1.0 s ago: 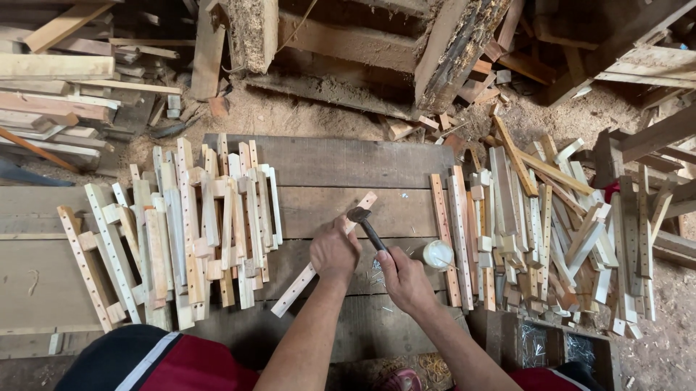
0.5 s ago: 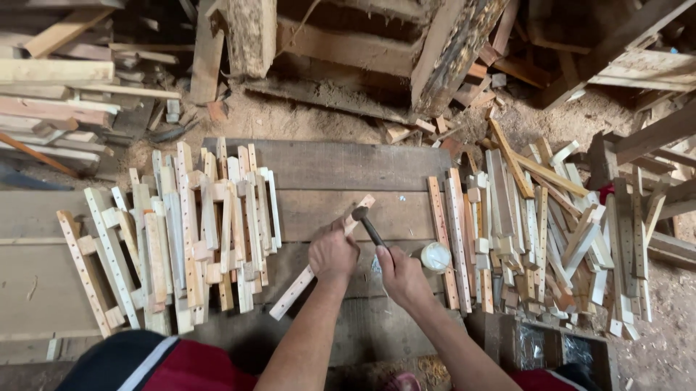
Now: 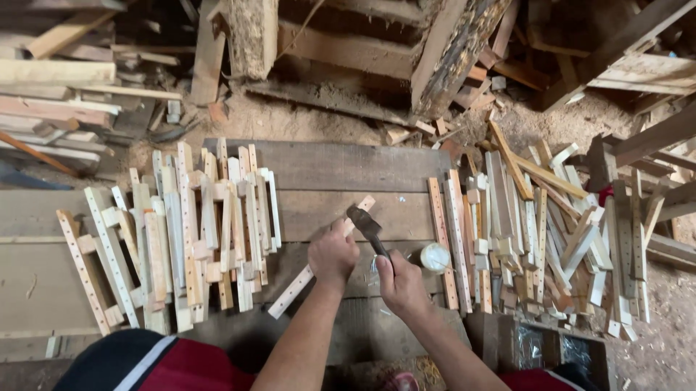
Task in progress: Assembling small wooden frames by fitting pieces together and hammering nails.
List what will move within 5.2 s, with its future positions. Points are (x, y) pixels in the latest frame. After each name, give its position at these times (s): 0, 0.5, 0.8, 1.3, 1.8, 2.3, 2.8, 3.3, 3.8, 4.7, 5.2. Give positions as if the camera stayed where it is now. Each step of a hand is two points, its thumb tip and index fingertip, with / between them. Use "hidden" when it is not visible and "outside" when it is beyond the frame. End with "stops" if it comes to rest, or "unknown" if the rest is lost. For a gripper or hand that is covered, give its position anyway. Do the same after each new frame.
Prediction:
dark metal hammer: (373, 238) (372, 234) (392, 231) (395, 234) (395, 234) (395, 234) (393, 233) (393, 217) (367, 237) (371, 235) (386, 240)
pale wooden strip with a row of holes: (322, 257) (324, 258) (311, 259) stops
small steel nail: hidden hidden hidden hidden (372, 241) (346, 223) (338, 222) hidden hidden hidden hidden
left hand: (349, 237)/(341, 231) (348, 239)/(343, 227) (337, 236)/(333, 228) (342, 233)/(336, 220) (339, 232)/(341, 225) (345, 231)/(347, 229) (338, 226)/(342, 224) (338, 228)/(341, 223) (340, 227)/(341, 223) (339, 240)/(337, 222) (335, 236)/(336, 236)
right hand: (381, 261)/(383, 271) (373, 254)/(384, 269) (395, 259)/(402, 251) (384, 294)/(392, 290) (373, 245)/(373, 239) (350, 235)/(354, 220) (398, 261)/(405, 262) (392, 248)/(381, 258) (374, 268)/(367, 278) (379, 264)/(368, 280) (385, 268)/(372, 274)

